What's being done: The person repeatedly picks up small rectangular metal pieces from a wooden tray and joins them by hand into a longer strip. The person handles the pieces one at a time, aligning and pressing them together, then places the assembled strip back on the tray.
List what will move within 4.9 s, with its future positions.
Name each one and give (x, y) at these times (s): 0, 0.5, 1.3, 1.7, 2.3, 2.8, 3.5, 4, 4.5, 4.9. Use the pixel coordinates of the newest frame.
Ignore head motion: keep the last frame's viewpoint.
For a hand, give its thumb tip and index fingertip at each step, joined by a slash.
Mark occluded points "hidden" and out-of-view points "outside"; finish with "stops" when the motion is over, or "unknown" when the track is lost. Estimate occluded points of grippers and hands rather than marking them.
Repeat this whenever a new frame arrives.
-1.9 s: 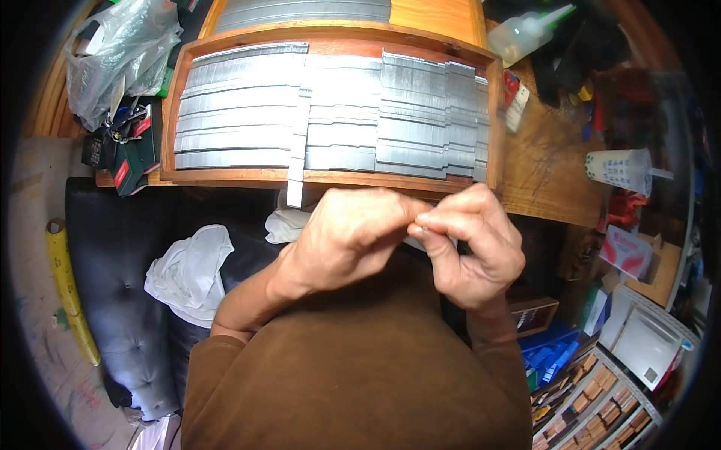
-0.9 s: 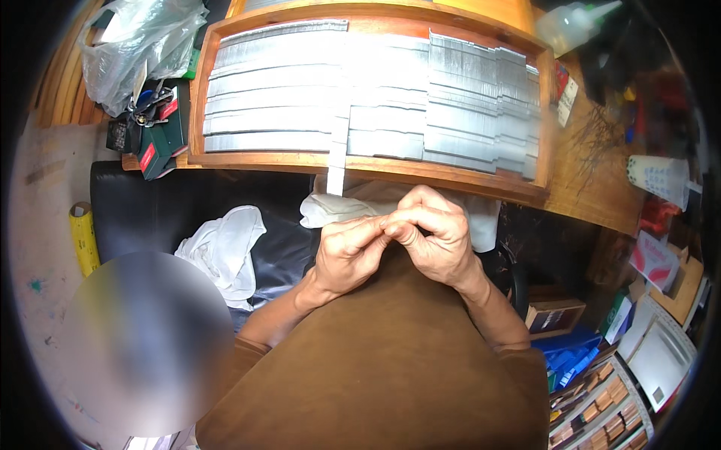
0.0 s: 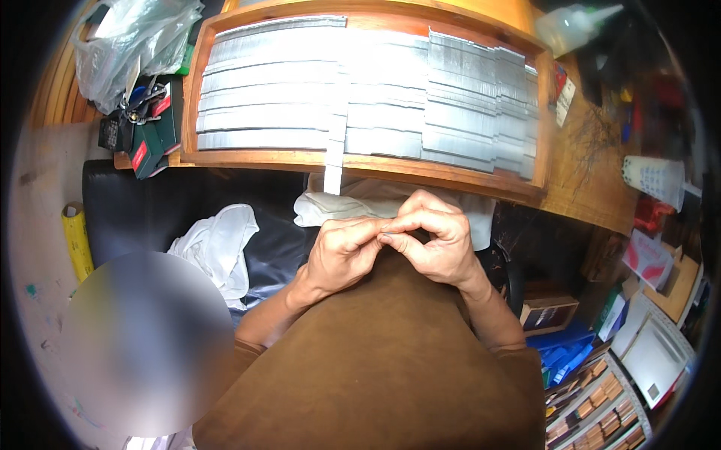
strip-like bundle of thin metal pieces: (382, 233) (387, 230) (384, 225) (384, 225) (385, 226) (385, 227) (394, 223) (389, 226) (395, 239) (386, 221)
left hand: (385, 236)/(397, 223) (391, 239)/(397, 231) (388, 231)/(394, 220) (387, 232)/(393, 221) (389, 232)/(394, 221) (389, 232)/(394, 220) (389, 226)/(399, 216) (395, 234)/(401, 218) (409, 208)/(408, 217) (392, 227)/(396, 218)
right hand: (386, 235)/(389, 227) (388, 237)/(394, 231) (391, 230)/(399, 222) (391, 230)/(400, 223) (394, 229)/(402, 222) (394, 225)/(399, 220) (542, 222)/(547, 214) (400, 227)/(401, 220) (407, 198)/(399, 198) (390, 225)/(391, 212)

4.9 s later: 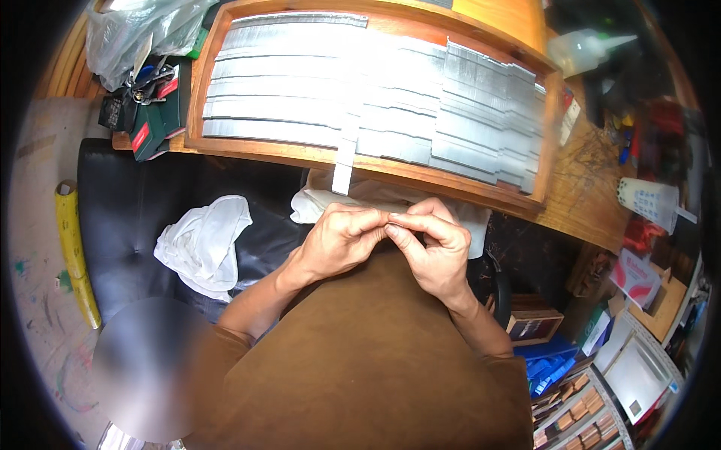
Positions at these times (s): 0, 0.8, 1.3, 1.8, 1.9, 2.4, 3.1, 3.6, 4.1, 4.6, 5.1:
right hand: (390, 228)/(393, 215) (386, 237)/(390, 226) (384, 237)/(389, 228) (384, 238)/(391, 229) (384, 239)/(391, 229) (380, 239)/(381, 226) (379, 242)/(383, 231) (381, 241)/(386, 231) (383, 240)/(388, 232) (383, 241)/(389, 233) (388, 237)/(395, 232)

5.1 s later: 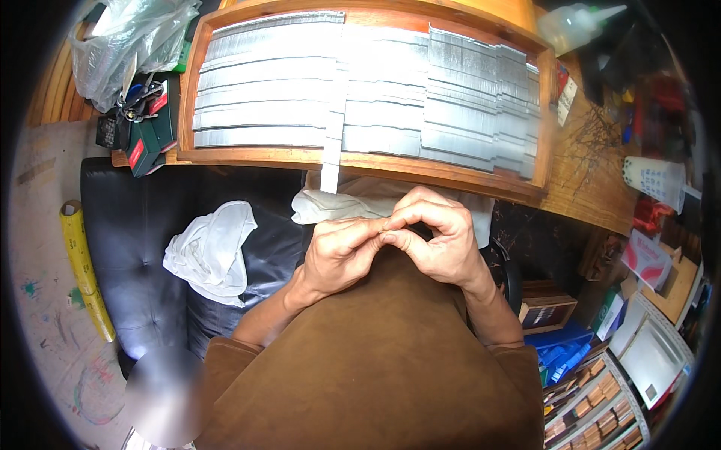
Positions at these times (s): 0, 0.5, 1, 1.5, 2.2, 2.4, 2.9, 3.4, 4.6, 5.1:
strip-like bundle of thin metal pieces: (381, 232) (381, 231) (392, 229) (424, 230) (431, 229) (401, 216) (408, 221) (439, 235) (440, 246) (439, 237)
thin metal needle: hidden hidden (415, 238) (496, 243) hidden hidden hidden hidden hidden hidden
left hand: (386, 236)/(394, 220) (390, 237)/(396, 220) (392, 233)/(399, 218) (425, 239)/(432, 222) (425, 241)/(431, 230) (398, 219)/(406, 213) (409, 223)/(412, 217) (445, 213)/(448, 210) (445, 256)/(451, 246) (427, 237)/(447, 234)
right hand: (386, 234)/(392, 228) (389, 234)/(390, 226) (433, 230)/(439, 227) (512, 223)/(517, 223) (436, 232)/(441, 225) (436, 233)/(446, 230) (496, 260)/(499, 254) (439, 300)/(443, 284) (440, 256)/(452, 257) (452, 245)/(461, 252)

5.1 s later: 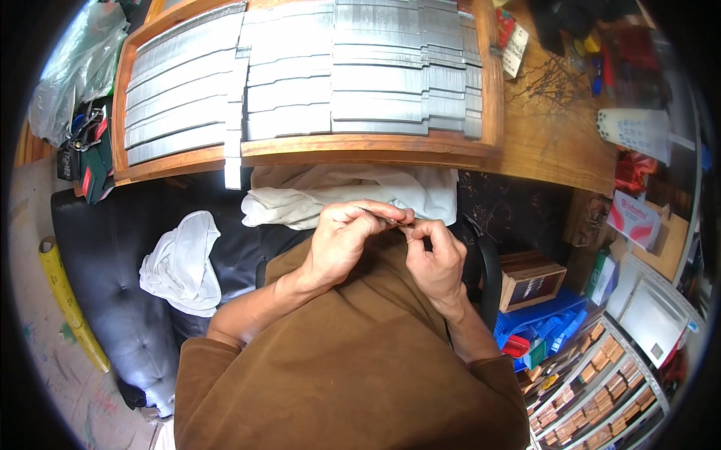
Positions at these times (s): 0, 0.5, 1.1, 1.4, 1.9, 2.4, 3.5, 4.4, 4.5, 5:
strip-like bundle of thin metal pieces: (392, 220) (385, 216) (383, 213) (391, 212) (389, 222) (415, 225) (391, 230) (387, 228) (386, 226) (377, 214)
left hand: (377, 222)/(399, 216) (376, 217)/(397, 212) (374, 218)/(396, 209) (393, 227)/(402, 213) (392, 230)/(394, 223) (419, 245)/(415, 202) (390, 196)/(396, 196) (374, 194)/(389, 193) (378, 196)/(392, 193) (389, 196)/(387, 203)

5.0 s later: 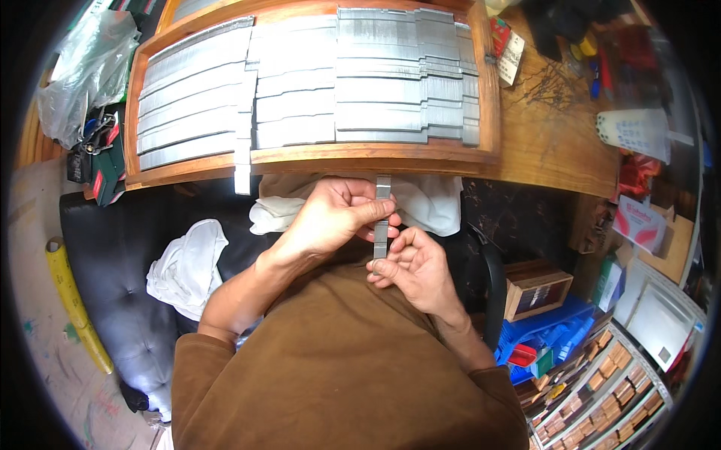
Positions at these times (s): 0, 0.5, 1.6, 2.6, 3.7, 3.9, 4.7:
strip-like bundle of thin metal pieces: (381, 222) (371, 244) (353, 248) (353, 250) (358, 251) (358, 249) (348, 231)
left hand: (392, 204)/(391, 211) (380, 232)/(390, 232) (363, 227)/(371, 228) (361, 233)/(371, 231) (364, 228)/(373, 228) (364, 229)/(372, 229) (355, 201)/(361, 210)
right hand: (381, 258)/(393, 250) (374, 211)/(366, 211) (355, 209)/(345, 206) (359, 210)/(346, 213) (352, 208)/(347, 207) (354, 207)/(348, 206) (352, 188)/(345, 192)

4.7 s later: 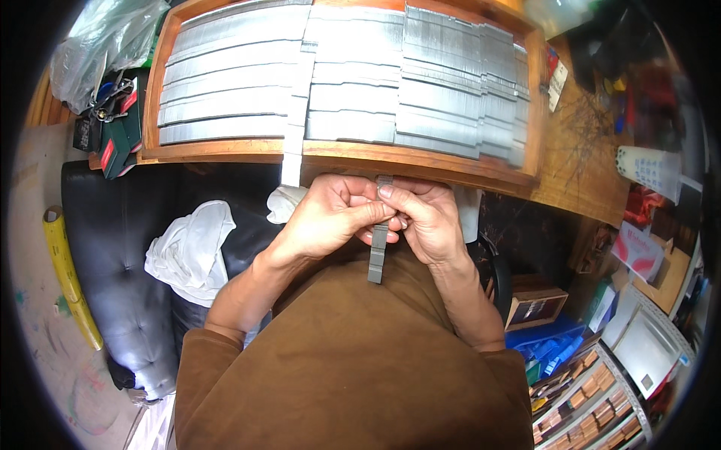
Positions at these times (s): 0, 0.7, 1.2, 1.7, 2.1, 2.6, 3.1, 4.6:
strip-like bundle of thin metal pieces: (380, 231) (379, 244) (379, 246) (380, 248) (380, 247) (380, 248) (391, 221) outside
left hand: (391, 202)/(394, 211) (392, 220)/(395, 226) (394, 223)/(396, 227) (394, 223)/(397, 226) (391, 225)/(396, 226) (396, 226)/(402, 226) (389, 232)/(388, 224) (449, 27)/outside
right hand: (390, 188)/(382, 191) (388, 207)/(381, 203) (387, 206)/(381, 204) (388, 206)/(382, 206) (387, 209)/(383, 209) (416, 210)/(388, 202) (393, 224)/(389, 214) outside

